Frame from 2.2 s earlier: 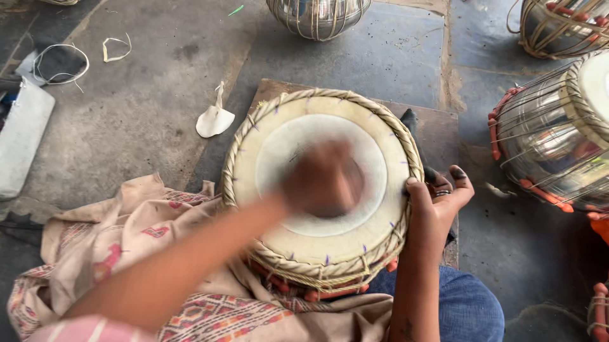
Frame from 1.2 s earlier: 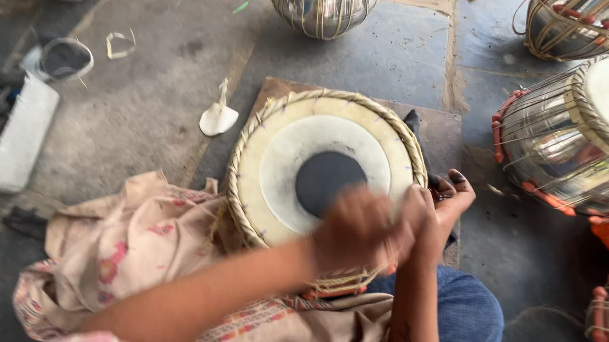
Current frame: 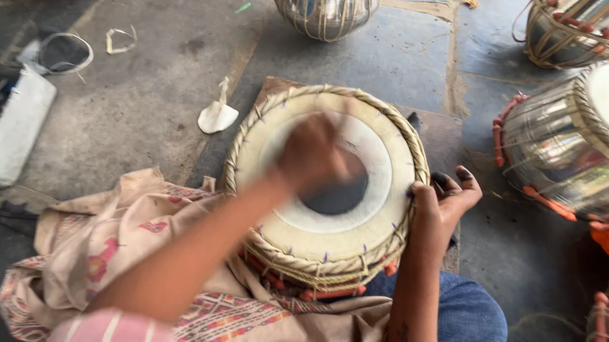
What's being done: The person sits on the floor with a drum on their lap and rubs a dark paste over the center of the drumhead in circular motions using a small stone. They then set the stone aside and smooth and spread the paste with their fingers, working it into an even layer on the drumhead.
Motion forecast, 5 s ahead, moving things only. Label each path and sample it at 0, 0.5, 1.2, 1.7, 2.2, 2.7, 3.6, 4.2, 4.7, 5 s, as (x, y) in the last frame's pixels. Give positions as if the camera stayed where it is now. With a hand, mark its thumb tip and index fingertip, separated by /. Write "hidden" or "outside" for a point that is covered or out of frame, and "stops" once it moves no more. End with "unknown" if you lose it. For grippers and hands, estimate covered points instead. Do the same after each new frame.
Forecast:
small dark polishing stone: hidden hidden (329, 229) (347, 194) (366, 158) (385, 121) (329, 214) (293, 276) (402, 124) hidden
tabla drum with black paste center: (325, 188) (330, 188) (328, 195) (335, 197) (336, 200) (335, 199) (335, 201) (337, 200) (338, 203) (342, 199)
left hand: (352, 144)/(333, 96) (345, 137)/(311, 79) (283, 143)/(251, 102) (274, 150)/(260, 119) (275, 149)/(260, 118) (274, 154)/(256, 120) (273, 154)/(260, 126) (280, 154)/(265, 126) (280, 153)/(266, 123) (282, 153)/(263, 118)
right hand: (424, 186)/(460, 169) (424, 187)/(458, 168) (324, 219)/(337, 215) (268, 230)/(288, 223) (311, 183)/(330, 175) (328, 160)/(346, 148) (296, 205)/(306, 179) (291, 247)/(293, 214) (334, 181)/(349, 153) (295, 260)/(303, 223)

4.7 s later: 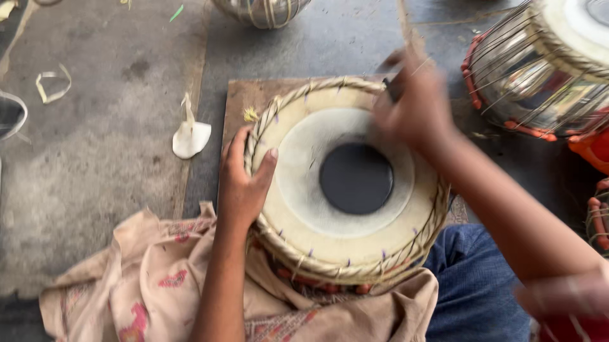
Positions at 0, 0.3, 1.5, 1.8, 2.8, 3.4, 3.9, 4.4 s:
tabla drum with black paste center: (346, 183) (349, 179) (331, 173) (329, 173) (333, 174) (335, 175) (331, 176) (330, 173)
left hand: (275, 152)/(250, 126) (277, 152)/(246, 122) (354, 82)/(346, 50) (354, 75)/(344, 43) (376, 112)/(375, 80) (392, 145)/(394, 114) (368, 121)/(366, 95) (336, 85)/(328, 67)
right hand: (341, 165)/(348, 133) (328, 253)/(325, 215) (424, 142)/(441, 106) (421, 144)/(434, 112) (423, 144)/(446, 113) (420, 146)/(442, 113) stops

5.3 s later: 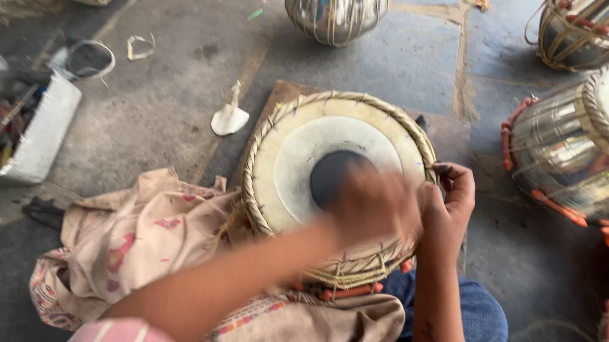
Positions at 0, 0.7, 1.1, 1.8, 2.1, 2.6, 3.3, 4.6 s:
left hand: (371, 115)/(360, 109) (351, 142)/(342, 115) (346, 139)/(336, 97) (352, 121)/(334, 98) (363, 197)/(370, 161) (331, 128)/(322, 117) (401, 160)/(403, 135) (369, 136)/(370, 105)
right hand: (430, 186)/(437, 169) (430, 186)/(434, 165) (425, 189)/(432, 150) (424, 182)/(429, 148) (428, 184)/(436, 153) (428, 181)/(439, 154) (430, 187)/(438, 161) (427, 191)/(465, 166)

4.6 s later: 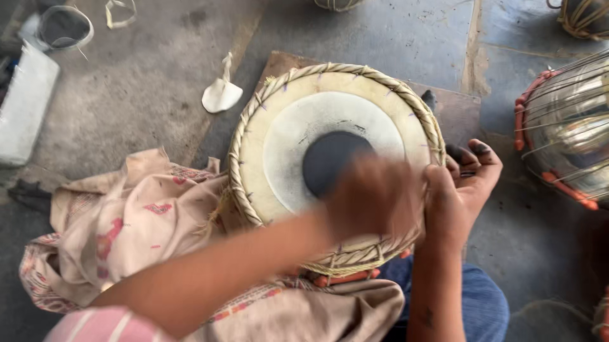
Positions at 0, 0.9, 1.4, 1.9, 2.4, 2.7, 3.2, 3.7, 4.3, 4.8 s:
small dark polishing stone: hidden hidden (369, 241) (372, 192) (375, 147) (377, 121) hidden hidden hidden (386, 137)
tabla drum with black paste center: (336, 171) (342, 166) (338, 175) (332, 179) (344, 194) (350, 197) (345, 196) (348, 194) (343, 190) (345, 187)
left hand: (373, 112)/(376, 77) (322, 95)/(309, 52) (360, 184)/(364, 141) (386, 248)/(402, 185) (256, 98)/(268, 79) (266, 132)/(282, 102) (255, 149)/(267, 112) (258, 148)/(268, 118) (255, 147)/(267, 116) (256, 144)/(267, 112)
right hand: (435, 172)/(476, 145) (433, 180)/(483, 156) (437, 189)/(490, 168) (433, 205)/(450, 185) (337, 225)/(349, 214) (360, 133)/(375, 133) (282, 230)/(290, 214) (324, 141)/(356, 131) (279, 222)/(309, 200) (360, 143)/(393, 143)

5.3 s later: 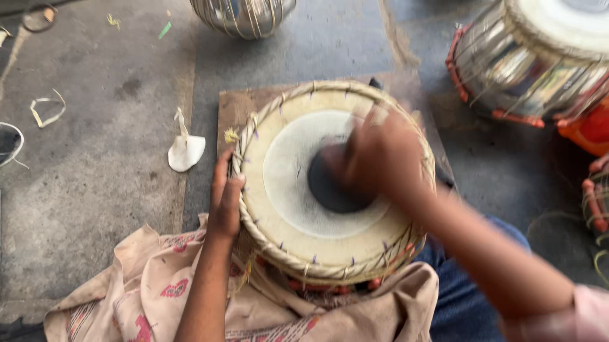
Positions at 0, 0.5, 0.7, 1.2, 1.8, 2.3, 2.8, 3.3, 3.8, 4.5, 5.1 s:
small dark polishing stone: (350, 147) (361, 192) (362, 191) hidden hidden hidden hidden hidden hidden hidden hidden
tabla drum with black paste center: (333, 186) (331, 184) (331, 184) (320, 184) stops
left hand: (239, 179)/(236, 149) (253, 179)/(233, 138) (353, 200)/(343, 167) (362, 168)/(353, 168) (310, 105)/(296, 97) (332, 136)/(315, 116) (367, 159)/(362, 137) (305, 108)/(294, 97) (337, 132)/(322, 115) (318, 114)/(296, 105) (368, 174)/(354, 150)
right hand: (334, 168)/(351, 149) (347, 178)/(373, 171) (375, 180)/(385, 169) (397, 138)/(402, 117) (402, 140)/(401, 120) (404, 141)/(404, 120) (399, 141)/(399, 120) (397, 139)/(397, 119) (397, 139)/(398, 119) (397, 138)/(398, 117) (397, 138)/(401, 123)

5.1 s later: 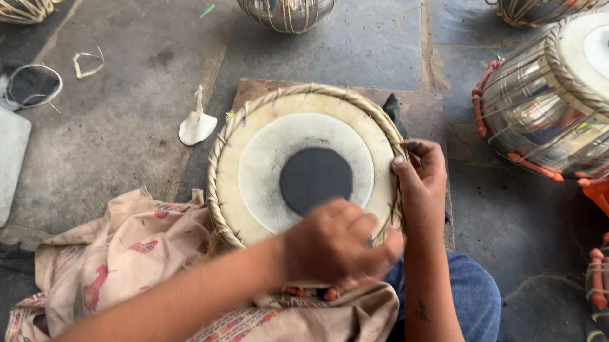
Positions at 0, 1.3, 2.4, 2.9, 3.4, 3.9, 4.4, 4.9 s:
small dark polishing stone: hidden hidden hidden (315, 228) (328, 195) (340, 163) (352, 131) hidden
tabla drum with black paste center: (306, 188) (310, 188) (308, 191) (318, 193) (325, 196) (328, 195) (331, 195) (334, 194)
left hand: (357, 191)/(347, 164) (318, 118)/(293, 83) (377, 241)/(357, 194) (279, 154)/(249, 106) (269, 143)/(253, 116) (257, 136)/(250, 125) (248, 136)/(248, 127) (249, 138)/(247, 127)
right hand: (397, 161)/(406, 147) (400, 163)/(407, 149) (413, 165)/(421, 152) (318, 217)/(329, 208) (269, 235)/(303, 202) (307, 175)/(341, 143) (302, 180)/(335, 137) (283, 227)/(306, 169)

